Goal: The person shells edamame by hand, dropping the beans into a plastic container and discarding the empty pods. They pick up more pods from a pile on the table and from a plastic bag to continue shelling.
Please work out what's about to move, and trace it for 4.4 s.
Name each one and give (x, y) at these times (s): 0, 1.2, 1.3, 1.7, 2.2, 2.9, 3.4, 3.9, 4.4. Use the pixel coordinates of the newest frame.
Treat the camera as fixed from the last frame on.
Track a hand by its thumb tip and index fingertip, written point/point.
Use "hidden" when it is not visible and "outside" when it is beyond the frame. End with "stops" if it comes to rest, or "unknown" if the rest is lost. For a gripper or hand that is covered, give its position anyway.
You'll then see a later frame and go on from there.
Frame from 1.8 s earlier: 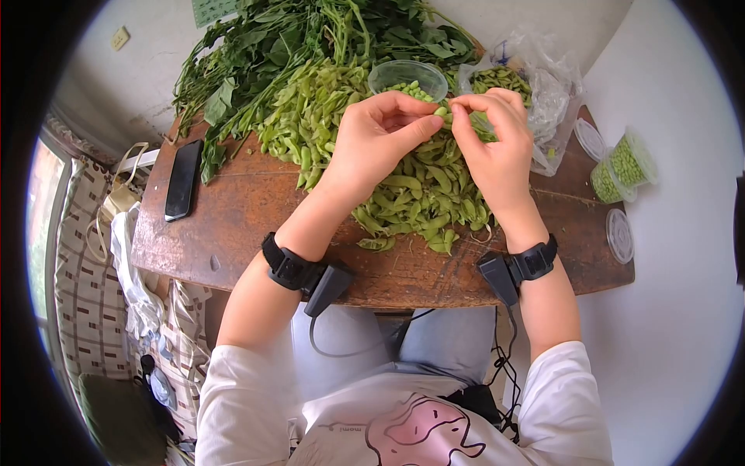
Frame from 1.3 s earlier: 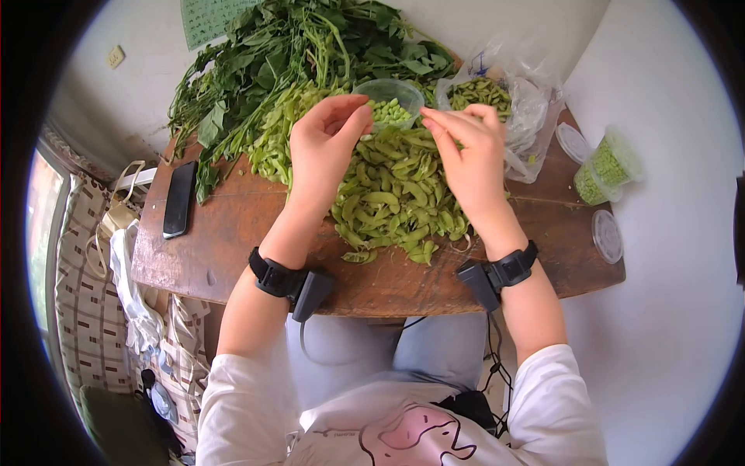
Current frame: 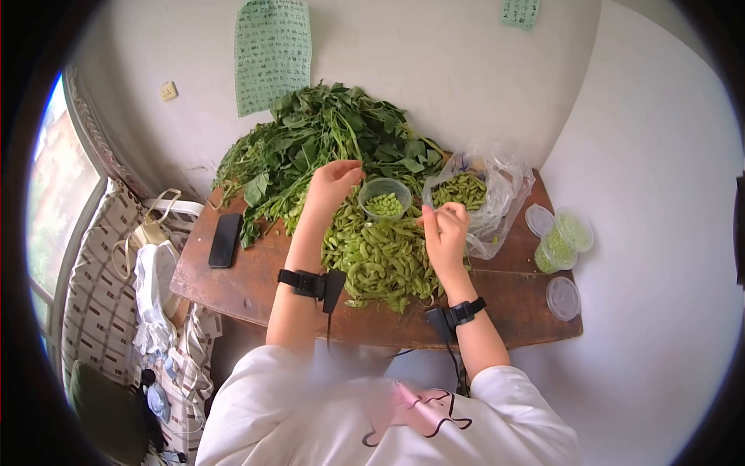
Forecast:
green edamame pod with stem: hidden hidden hidden hidden hidden (422, 156) (398, 154) stops
left hand: (357, 168)/(358, 163) (333, 169)/(318, 171) (333, 173)/(316, 174) (331, 190)/(320, 184) (334, 191)/(322, 181) (366, 175)/(360, 159) (392, 159)/(388, 153) (394, 155)/(394, 142) (394, 158)/(387, 149)
right hand: (417, 214)/(423, 221) (479, 165)/(481, 156) (484, 169)/(484, 161) (486, 194)/(483, 191) (482, 205)/(478, 200) (425, 160)/(418, 141) (408, 159)/(404, 145) (408, 156)/(408, 145) (409, 156)/(410, 152)

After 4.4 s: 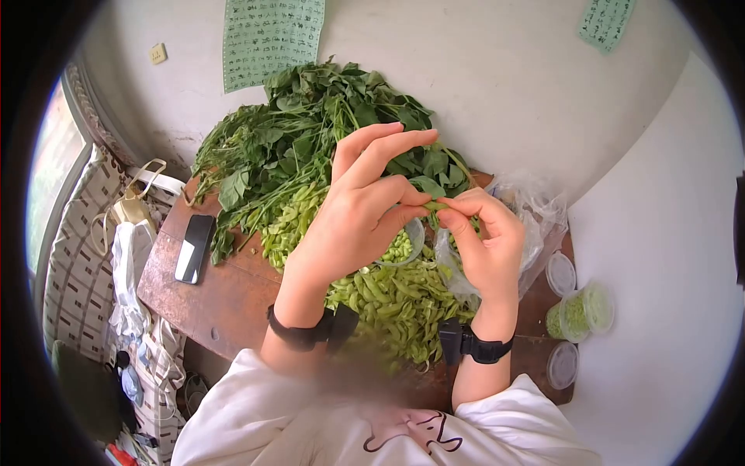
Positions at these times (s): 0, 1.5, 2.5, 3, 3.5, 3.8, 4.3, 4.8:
green edamame pod with stem: (434, 209) (424, 223) (441, 187) (441, 198) (436, 205) (434, 205) (437, 206) (437, 214)
left hand: (417, 214)/(410, 202) (399, 224)/(399, 219) (427, 206)/(424, 188) (423, 212)/(427, 198) (413, 215)/(419, 201) (416, 217)/(419, 204) (417, 215)/(412, 207) (419, 220)/(411, 217)
right hand: (441, 213)/(442, 207) (428, 232)/(439, 226) (437, 212)/(448, 200) (430, 219)/(442, 207) (432, 221)/(443, 208) (433, 222)/(444, 214) (436, 219)/(443, 211) (435, 227)/(439, 220)

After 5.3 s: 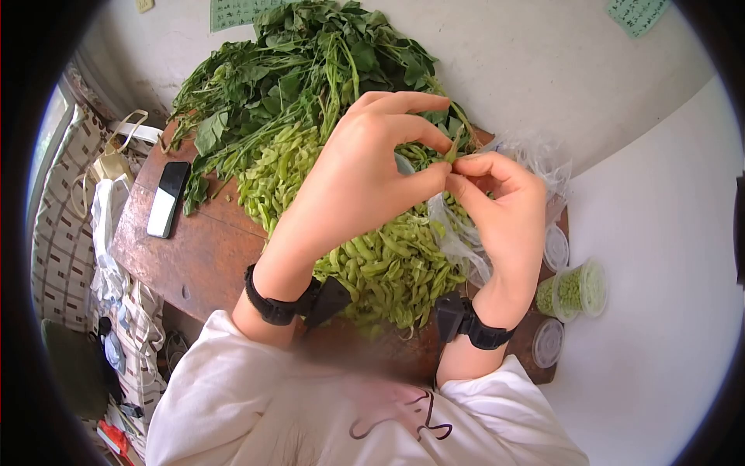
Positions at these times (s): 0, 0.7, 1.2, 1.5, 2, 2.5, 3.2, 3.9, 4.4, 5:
green edamame pod with stem: (452, 154) (453, 148) (458, 155) (461, 159) (461, 155) (462, 148) (445, 139) (423, 145) (418, 148) (413, 151)
left hand: (430, 168)/(431, 150) (431, 161)/(435, 143) (434, 167)/(442, 148) (438, 169)/(442, 151) (447, 163)/(444, 150) (440, 137)/(454, 139) (431, 133)/(433, 136) (412, 142)/(410, 139) (402, 147)/(398, 146) (396, 140)/(393, 144)
right hand: (445, 175)/(450, 167) (449, 170)/(447, 156) (456, 173)/(456, 157) (462, 177)/(461, 159) (467, 172)/(458, 157) (477, 155)/(459, 143) (456, 145)/(456, 136) (424, 161)/(432, 147) (412, 166)/(422, 154) (424, 162)/(426, 149)

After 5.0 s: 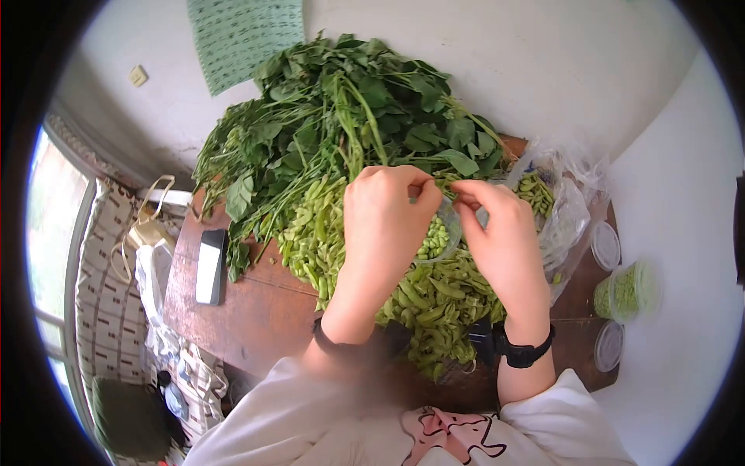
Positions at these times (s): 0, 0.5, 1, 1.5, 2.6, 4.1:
green edamame pod with stem: (448, 193) (464, 183) (459, 196) (462, 220) (466, 225) (487, 202)
left hand: (428, 186)/(426, 190) (451, 184)/(455, 155) (453, 203)/(447, 184) (456, 234)/(458, 206) (443, 219)/(466, 187) (472, 217)/(481, 196)
right hand: (462, 203)/(461, 188) (472, 204)/(474, 175) (482, 211)/(481, 191) (483, 231)/(483, 217) (482, 235)/(483, 225) (493, 212)/(507, 213)

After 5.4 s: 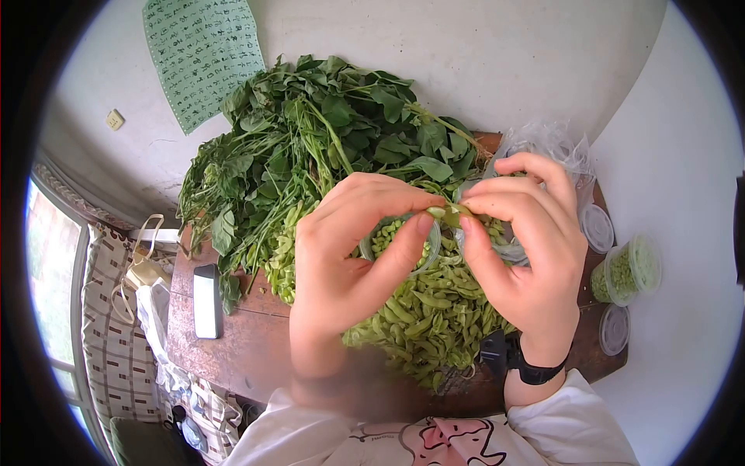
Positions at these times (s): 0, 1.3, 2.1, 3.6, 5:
green edamame pod with stem: (452, 216) (459, 216) (467, 228) (485, 228) hidden
left hand: (418, 221)/(427, 200) (422, 213)/(425, 195) (429, 219)/(434, 201) (390, 198)/(391, 183) (381, 258)/(389, 234)
right hand: (468, 222)/(478, 211) (460, 225)/(468, 206) (467, 222)/(475, 212) (489, 231)/(487, 219) (544, 214)/(545, 203)

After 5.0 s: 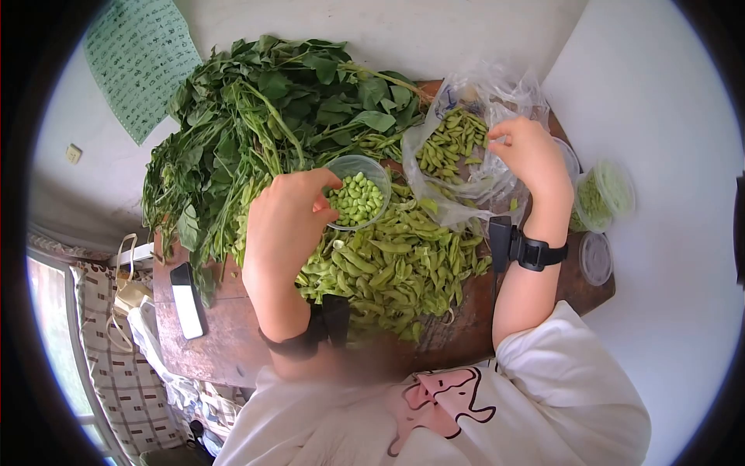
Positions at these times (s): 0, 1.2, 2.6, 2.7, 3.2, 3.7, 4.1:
green edamame pod: hidden (397, 155) hidden hidden (392, 204) (388, 164) (382, 153)
left hand: (330, 212)/(334, 188) (351, 169)/(344, 151) (375, 196)/(390, 191) (375, 202)/(387, 198) (387, 228)/(392, 215) (386, 193)/(381, 191) (382, 173)/(372, 132)
right hand: (495, 146)/(495, 135) (417, 158)/(414, 145) (393, 190)/(376, 176) (389, 192)/(375, 180) (397, 213)/(356, 175) (387, 189)/(359, 86) (385, 169)/(389, 49)

